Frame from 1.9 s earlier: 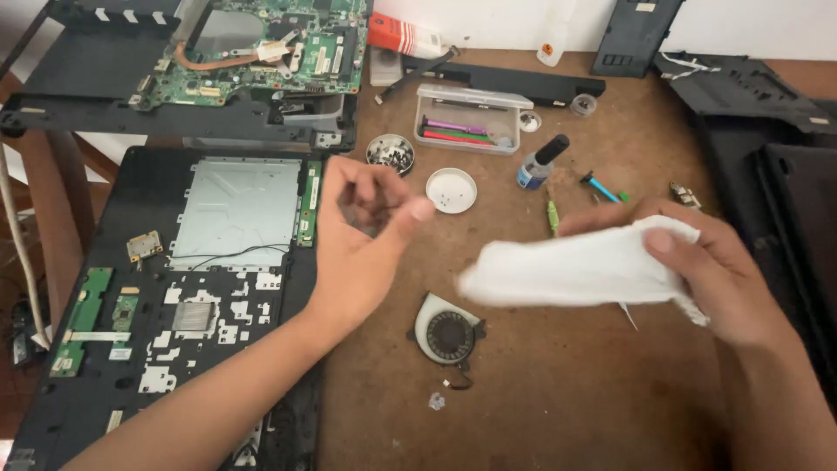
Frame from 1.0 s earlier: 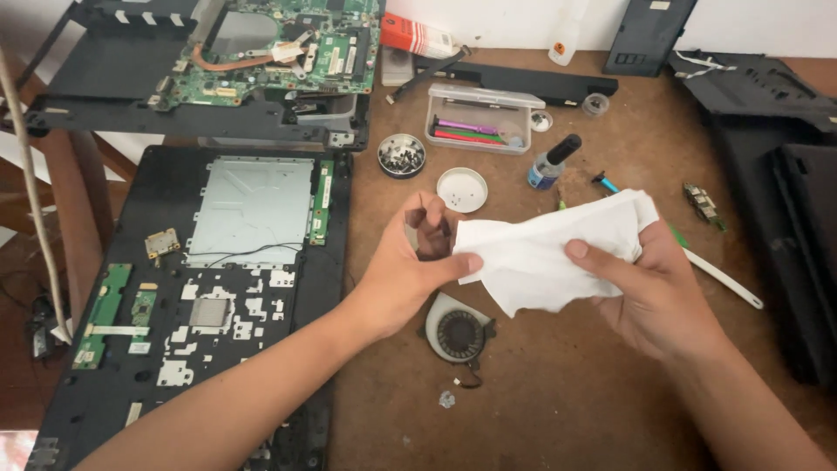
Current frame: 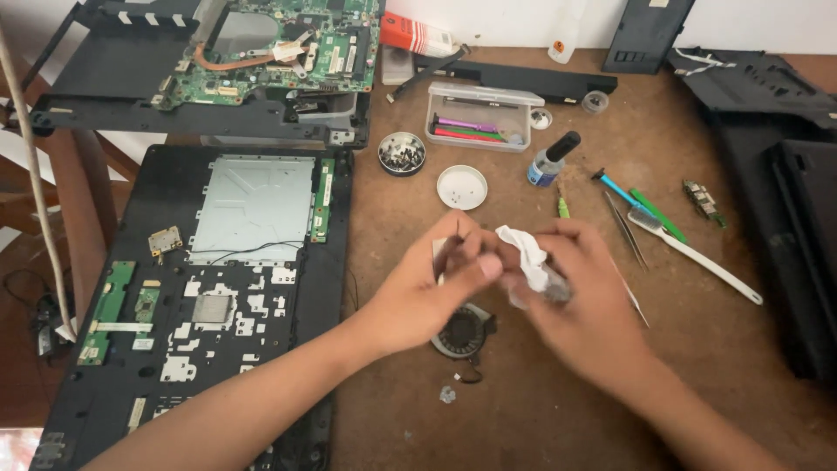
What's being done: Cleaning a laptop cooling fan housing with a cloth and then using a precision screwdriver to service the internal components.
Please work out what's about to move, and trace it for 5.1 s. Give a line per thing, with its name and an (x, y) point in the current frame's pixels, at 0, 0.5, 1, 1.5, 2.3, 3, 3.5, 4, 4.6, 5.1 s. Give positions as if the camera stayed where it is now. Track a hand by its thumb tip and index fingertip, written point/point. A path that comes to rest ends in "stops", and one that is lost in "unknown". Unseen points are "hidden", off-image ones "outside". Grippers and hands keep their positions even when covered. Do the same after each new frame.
white cleaning cloth: (531, 260) (445, 289) (442, 294) (441, 294) (439, 282) (448, 267) (567, 228) (483, 273) (460, 282) (461, 283)
metal fan cover plate with round hole: (447, 256) (466, 252) (466, 260) (468, 262) (462, 252) (445, 256) (453, 262) (443, 252) stops
left hand: (496, 260)/(468, 263) (455, 203)/(522, 243) (449, 196)/(536, 253) (432, 188)/(544, 265) (418, 185)/(532, 257) (400, 177)/(519, 229) (401, 177)/(513, 223) (423, 189)/(494, 210) (437, 205)/(496, 215) (435, 203)/(495, 213)
right hand: (513, 284)/(521, 254) (457, 297)/(447, 283) (451, 328)/(434, 301) (450, 315)/(436, 302) (458, 302)/(443, 288) (463, 292)/(446, 271) (576, 250)/(577, 230) (501, 285)/(474, 268) (477, 295)/(446, 278) (478, 293)/(444, 281)

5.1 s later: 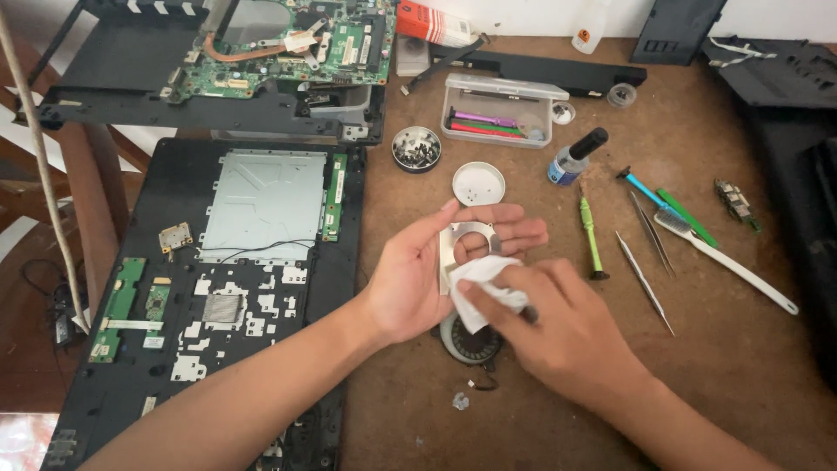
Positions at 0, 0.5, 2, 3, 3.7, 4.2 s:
white cleaning cloth: (481, 285) (484, 282) (537, 252) (517, 265) stops
metal fan cover plate with round hole: (466, 250) (462, 245) (481, 273) (471, 292) stops
left hand: (456, 201)/(519, 213) (451, 195)/(514, 204) (485, 220)/(544, 230) (488, 220)/(549, 248) (474, 202)/(527, 284) (476, 201)/(537, 279)
right hand: (499, 296)/(464, 283) (515, 285)/(466, 277) (563, 261)/(518, 249) (535, 287)/(495, 265) (552, 270)/(497, 254) (529, 274)/(492, 254)

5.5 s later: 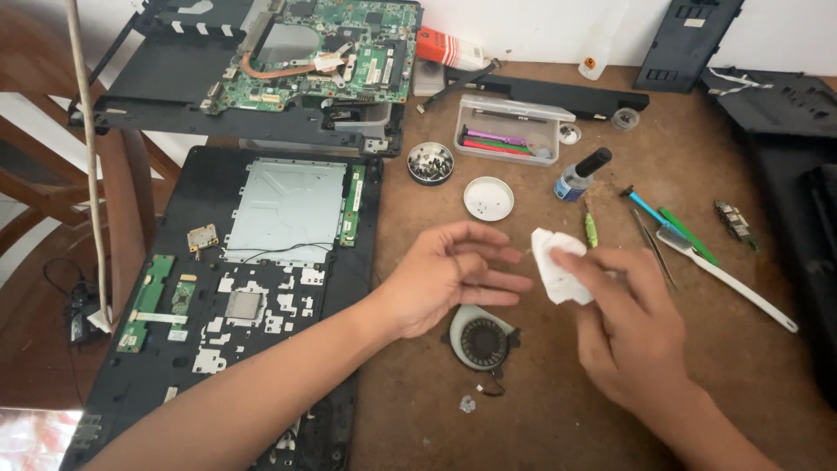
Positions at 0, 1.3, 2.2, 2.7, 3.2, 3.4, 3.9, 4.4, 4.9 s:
white cleaning cloth: (560, 264) (605, 239) (497, 272) (475, 291) (488, 279) (502, 270) (534, 266) (507, 267) (521, 282)
metal fan cover plate with round hole: (473, 267) (494, 270) (496, 264) (497, 261) (486, 282) (481, 291) (493, 279) (492, 306) (494, 297)
left hand: (488, 268)/(505, 247) (485, 230)/(545, 247) (491, 231)/(524, 256) (489, 224)/(555, 259) (489, 220)/(558, 265) (488, 219)/(535, 265) (486, 217)/(540, 272) (501, 230)/(549, 283) (496, 227)/(546, 292)
right hand: (601, 288)/(562, 255) (622, 254)/(621, 226) (507, 295)/(498, 262) (485, 305)/(488, 292) (494, 309)/(489, 278) (516, 300)/(504, 257) (542, 283)/(534, 251) (528, 291)/(505, 254) (529, 301)/(519, 270)

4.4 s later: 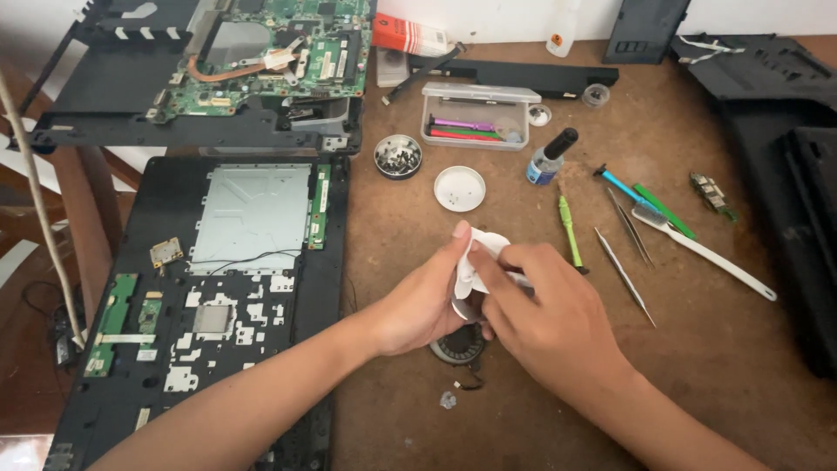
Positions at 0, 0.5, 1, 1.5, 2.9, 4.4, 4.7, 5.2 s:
white cleaning cloth: (480, 260) (494, 275) (560, 251) (522, 266) (500, 287) (554, 268) (508, 286) (474, 314)
metal fan cover plate with round hole: (466, 302) (467, 293) (477, 282) (478, 292) (473, 312) (477, 275) (470, 280) (474, 262)
left hand: (469, 224)/(522, 274) (463, 220)/(519, 284) (455, 216)/(538, 270) (468, 231)/(521, 308) (477, 235)/(510, 328) (452, 212)/(533, 261) (467, 228)/(518, 264) (456, 216)/(525, 236)
right hand: (504, 282)/(476, 248) (504, 294)/(490, 263) (577, 271)/(578, 254) (529, 275)/(515, 250) (500, 280)/(492, 267) (545, 255)/(540, 245) (503, 288)/(495, 267) (473, 311)/(471, 296)

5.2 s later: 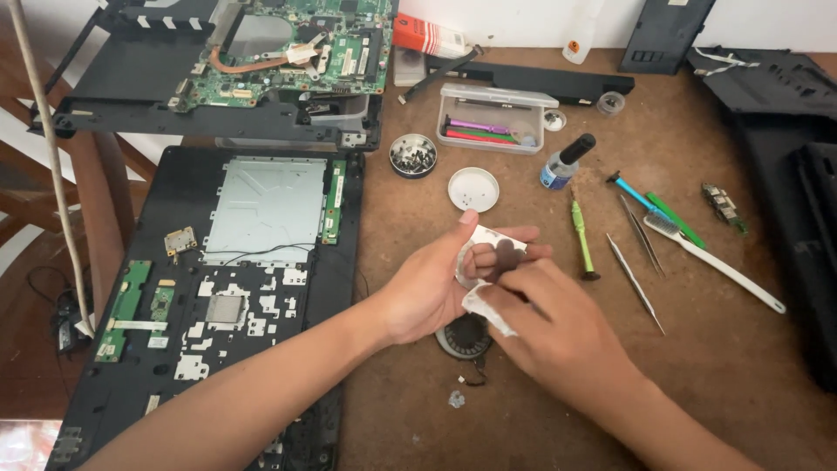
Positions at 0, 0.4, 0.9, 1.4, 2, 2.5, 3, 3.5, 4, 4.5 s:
white cleaning cloth: (487, 309) (481, 310) (476, 307) (522, 281) (547, 274) (522, 274) (497, 292) (480, 325) (476, 327) (487, 317)
metal fan cover plate with round hole: (488, 258) (488, 258) (488, 258) (480, 263) (490, 271) (487, 284) (483, 291) (501, 273) (496, 272) (485, 263)
left hand: (472, 211)/(538, 234) (474, 213)/(539, 237) (474, 212)/(541, 240) (471, 216)/(534, 240) (484, 225)/(542, 234) (491, 230)/(534, 292) (500, 234)/(516, 284) (501, 242)/(557, 261) (496, 238)/(550, 259) (476, 218)/(532, 245)
right hand: (486, 306)/(484, 291) (483, 303)/(480, 292) (480, 304)/(475, 289) (521, 283)/(522, 258) (531, 282)/(537, 252) (522, 265)/(513, 252) (499, 287)/(487, 275) (483, 314)/(474, 307) (478, 317)/(477, 308) (490, 309)/(490, 297)

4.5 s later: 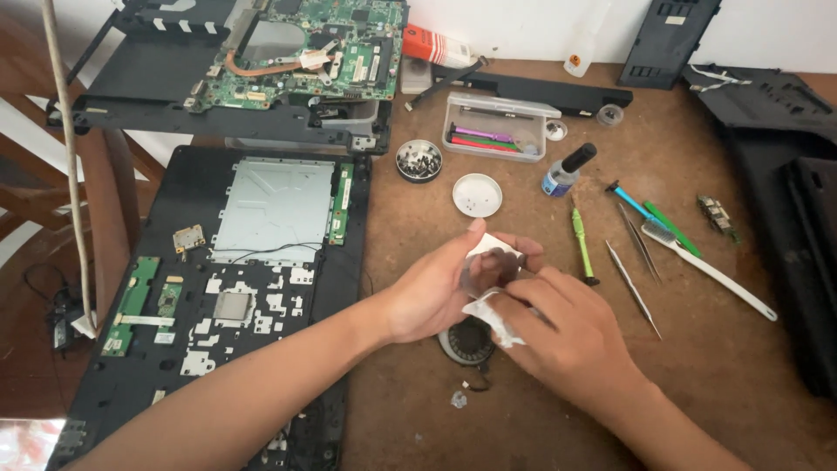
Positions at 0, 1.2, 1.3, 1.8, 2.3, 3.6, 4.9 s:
white cleaning cloth: (492, 318) (534, 278) (532, 282) (537, 275) (624, 251) (496, 282) (505, 282)
metal fan cover plate with round hole: (489, 266) (485, 268) (488, 270) (484, 269) (473, 243) (484, 300) (485, 297)
left hand: (482, 222)/(535, 249) (479, 221)/(541, 242) (484, 221)/(545, 242) (477, 228)/(528, 238) (456, 195)/(515, 216) (487, 239)/(513, 234) (476, 232)/(516, 232)
right hand: (494, 310)/(494, 298) (523, 279)/(526, 255) (525, 276)/(525, 259) (525, 267)/(530, 253) (602, 233)/(612, 228) (499, 282)/(497, 267) (501, 282)/(492, 266)

